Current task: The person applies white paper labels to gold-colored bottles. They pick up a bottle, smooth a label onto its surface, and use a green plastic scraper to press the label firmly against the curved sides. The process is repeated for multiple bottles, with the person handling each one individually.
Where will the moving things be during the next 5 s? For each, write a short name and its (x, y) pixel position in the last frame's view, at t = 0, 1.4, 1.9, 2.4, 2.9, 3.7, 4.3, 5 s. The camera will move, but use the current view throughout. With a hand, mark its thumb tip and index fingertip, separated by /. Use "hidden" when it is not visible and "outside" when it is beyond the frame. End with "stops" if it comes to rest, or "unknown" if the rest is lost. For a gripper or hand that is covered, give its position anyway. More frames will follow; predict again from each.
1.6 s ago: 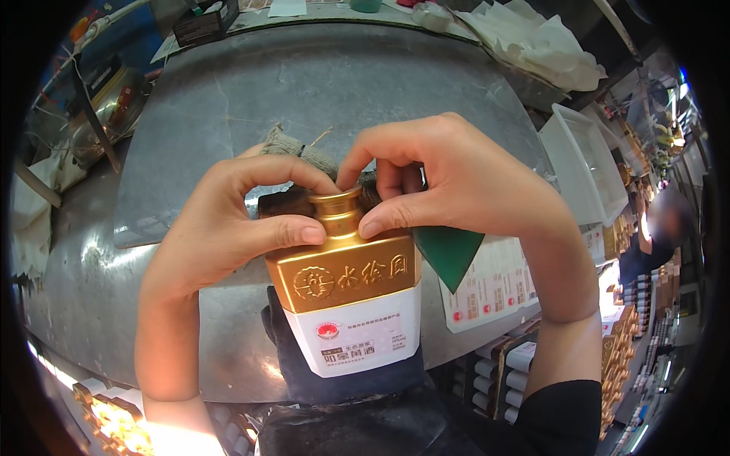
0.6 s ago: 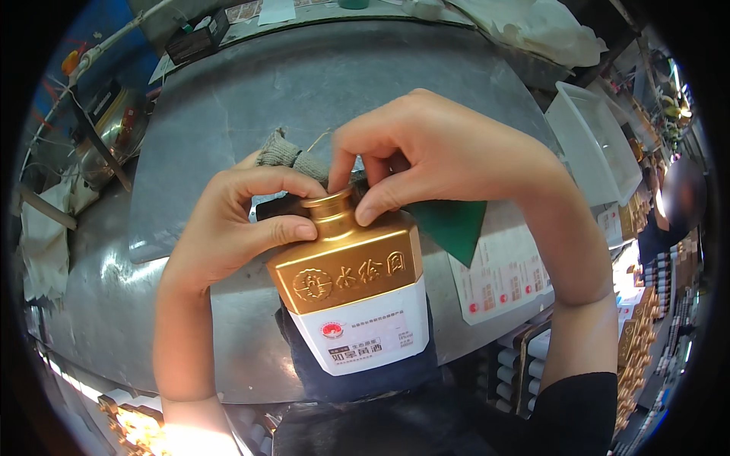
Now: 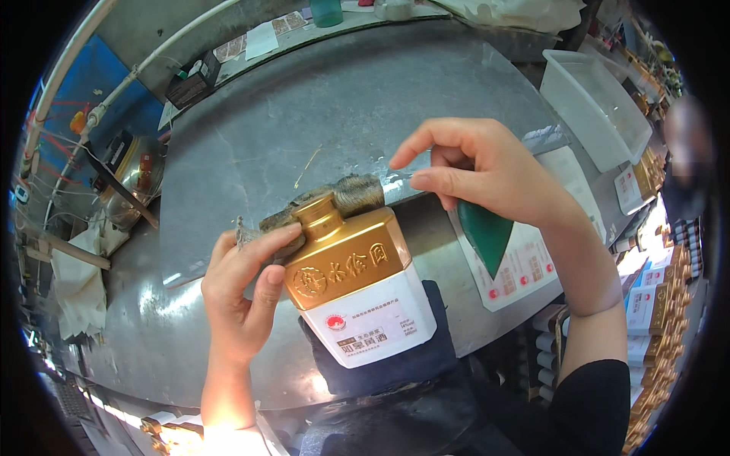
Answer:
gold and white bottle: (355, 285) (357, 287) (394, 304) (626, 194) hidden hidden (628, 194) (628, 194)
gold and white bottle: hidden hidden hidden hidden hidden outside (349, 339) (317, 292)
green plastic scraper: (486, 234) (472, 233) (514, 321) (644, 204) (624, 198) (534, 178) (462, 368) (582, 267)
left hand: (287, 269)/(287, 233) (274, 264)/(280, 239) (194, 287)/(225, 242) (236, 308)/(241, 279) (274, 370)/(263, 350) outside (281, 336)/(260, 270) (248, 297)/(269, 274)
right hand: (417, 178)/(407, 169) (386, 179)/(377, 179) (453, 295)/(447, 264) (644, 167)/(645, 180) (569, 120)/(557, 132) (534, 153)/(501, 120) (380, 364)/(379, 288) (573, 231)/(566, 223)

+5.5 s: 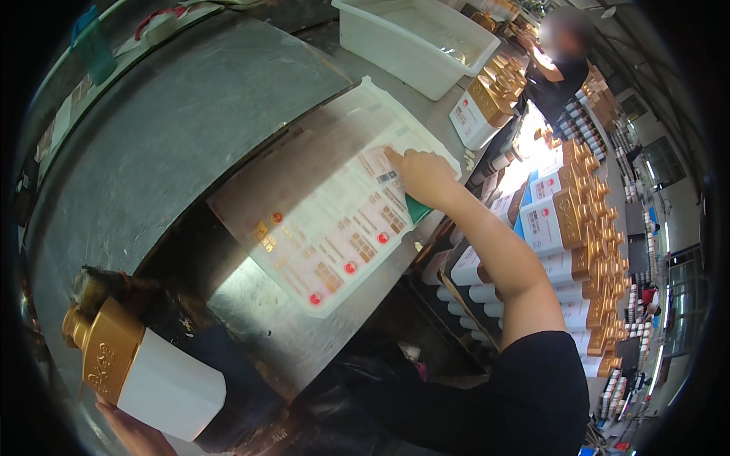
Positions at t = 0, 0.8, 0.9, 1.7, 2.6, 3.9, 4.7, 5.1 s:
gold and white bottle: (146, 374) (151, 383) (151, 384) (137, 373) (132, 395) stops
green plastic scraper: (416, 209) (426, 137) (426, 136) (424, 152) (241, 403) (262, 409) (243, 397) (247, 397)
text label with barcode: (381, 165) (395, 137) (395, 136) hidden (168, 392) (161, 401) (160, 407) (159, 408)
left hand: (102, 398)/(102, 381) (106, 406)/(96, 389) (106, 406)/(96, 389) (214, 413)/(213, 400) (183, 414)/(136, 385) (178, 427)/(95, 368) (140, 404)/(91, 359) (141, 411)/(90, 362)
right hand: (407, 170)/(390, 150) (399, 125)/(418, 117) (400, 124)/(419, 117) (407, 104)/(414, 99) (170, 360)/(163, 314) (200, 385)/(148, 294) (171, 374)/(144, 280) (178, 377)/(144, 281)

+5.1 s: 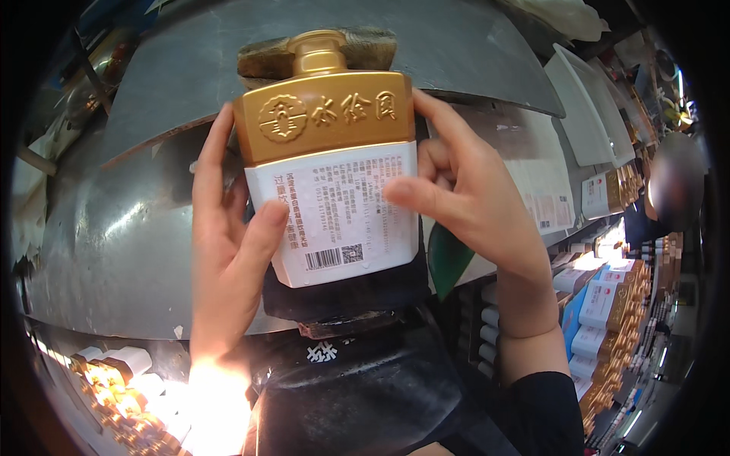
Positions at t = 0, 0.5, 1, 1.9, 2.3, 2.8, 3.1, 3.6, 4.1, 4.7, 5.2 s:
gold and white bottle: (331, 169) (332, 170) (330, 170) (322, 172) (324, 177) (297, 182) (297, 182) (316, 173) (320, 172) (294, 161) (337, 164)
green plastic scraper: (448, 260) (442, 286) (450, 281) (487, 145) (397, 306) (276, 191) (277, 240) (373, 123) (342, 346) (471, 282) (444, 284)
text label with barcode: (336, 213) (338, 211) (338, 214) (332, 213) (335, 221) (312, 224) (312, 224) (326, 219) (331, 219) hidden hidden
left hand: (304, 200)/(229, 113) (328, 261)/(236, 135) (324, 258)/(234, 139) (322, 258)/(240, 147) (328, 263)/(241, 149) (212, 250)/(210, 190) (213, 243)/(217, 190) (212, 231)/(220, 184) (314, 288)/(206, 175) (311, 297)/(106, 225) (349, 284)/(272, 179)
right hand: (387, 198)/(408, 102) (384, 237)/(414, 112) (390, 226)/(410, 117) (500, 120)/(487, 79) (427, 283)/(406, 282) (321, 263)/(289, 248) (323, 260)/(294, 255) (398, 162)/(374, 132) (377, 329)/(353, 308) (434, 221)/(409, 141) (396, 219)/(411, 123)

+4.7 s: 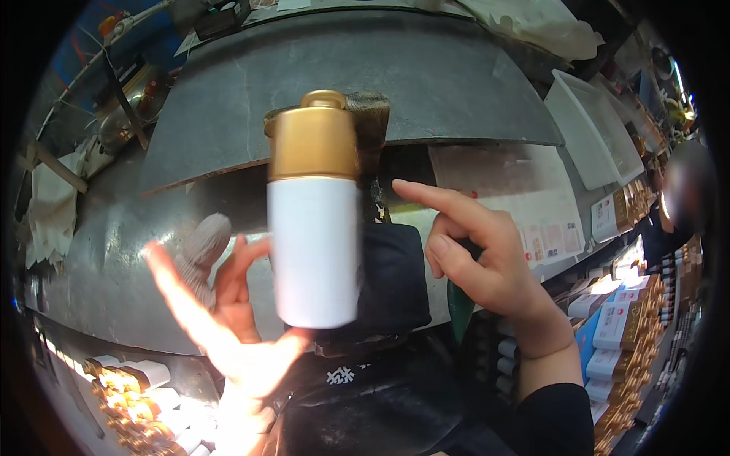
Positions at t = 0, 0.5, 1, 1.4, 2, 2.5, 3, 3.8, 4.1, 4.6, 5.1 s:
gold and white bottle: (315, 205) (349, 208) (348, 214) stops
green plastic scraper: (460, 302) (440, 306) (446, 383) (546, 294) (502, 241) (494, 236) (515, 223) (497, 181) (507, 217) (507, 232) (505, 186)
label with red logo: hidden (471, 209) (471, 209) (471, 209) (470, 202) (460, 189) (461, 171) (471, 164) (473, 168) (476, 176) (480, 175)
left hand: (327, 314)/(161, 241) (362, 309)/(298, 218) (391, 427)/(415, 425) (232, 298)/(232, 265) (173, 248)/(159, 223) (182, 244)/(169, 211) (190, 249)/(180, 215) (211, 257)/(202, 226) (264, 273)/(260, 235) (223, 290)/(224, 261) (213, 277)/(213, 253)
right hand: (427, 251)/(406, 188) (398, 251)/(409, 172) (386, 358)/(385, 349) (543, 248)/(535, 239) (485, 202)/(471, 192) (477, 202)/(461, 191) (500, 192)/(498, 190) (481, 153)/(491, 136) (503, 177)/(502, 169) (498, 198)/(491, 196) (487, 167)/(487, 154)

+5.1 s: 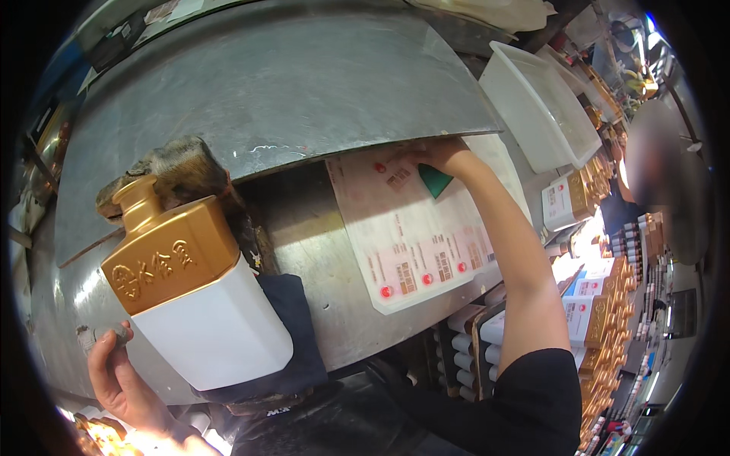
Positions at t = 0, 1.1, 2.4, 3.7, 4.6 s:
green plastic scraper: (433, 179) (296, 404) (308, 383) (300, 386) (312, 391)
label with red logo: (401, 171) (171, 370) (198, 341) (197, 349) (201, 340)
left hand: (118, 353)/(110, 332) (208, 376)/(107, 278) (189, 344)/(172, 298) (185, 341)/(208, 311) (189, 343)/(205, 309)
right hand: (410, 159)/(410, 143) (217, 336)/(222, 320) (253, 320)/(262, 216) (304, 373)/(321, 363) (316, 380)/(337, 366)

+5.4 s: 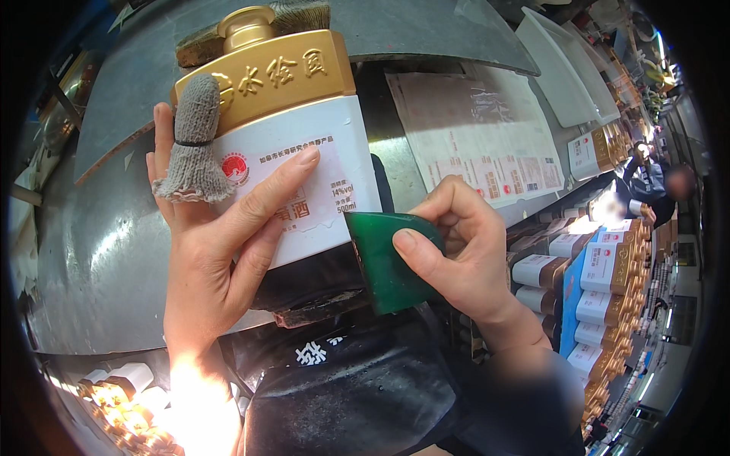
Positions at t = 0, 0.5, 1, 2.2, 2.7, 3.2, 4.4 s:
green plastic scraper: (392, 260) (392, 258) (391, 257) (413, 237) (420, 242) (453, 84) (448, 174)
left hand: (243, 219)/(287, 166) (239, 219)/(286, 166) (242, 222)/(285, 165) (263, 219)/(182, 121) (249, 227)/(176, 124) (269, 238)/(184, 125) (177, 233)/(174, 170)
right hand: (397, 240)/(413, 228) (396, 236)/(413, 227) (394, 236)/(412, 227) (339, 177)/(398, 166) (344, 189)/(399, 172) (440, 75)/(420, 52) (457, 186)/(470, 148)

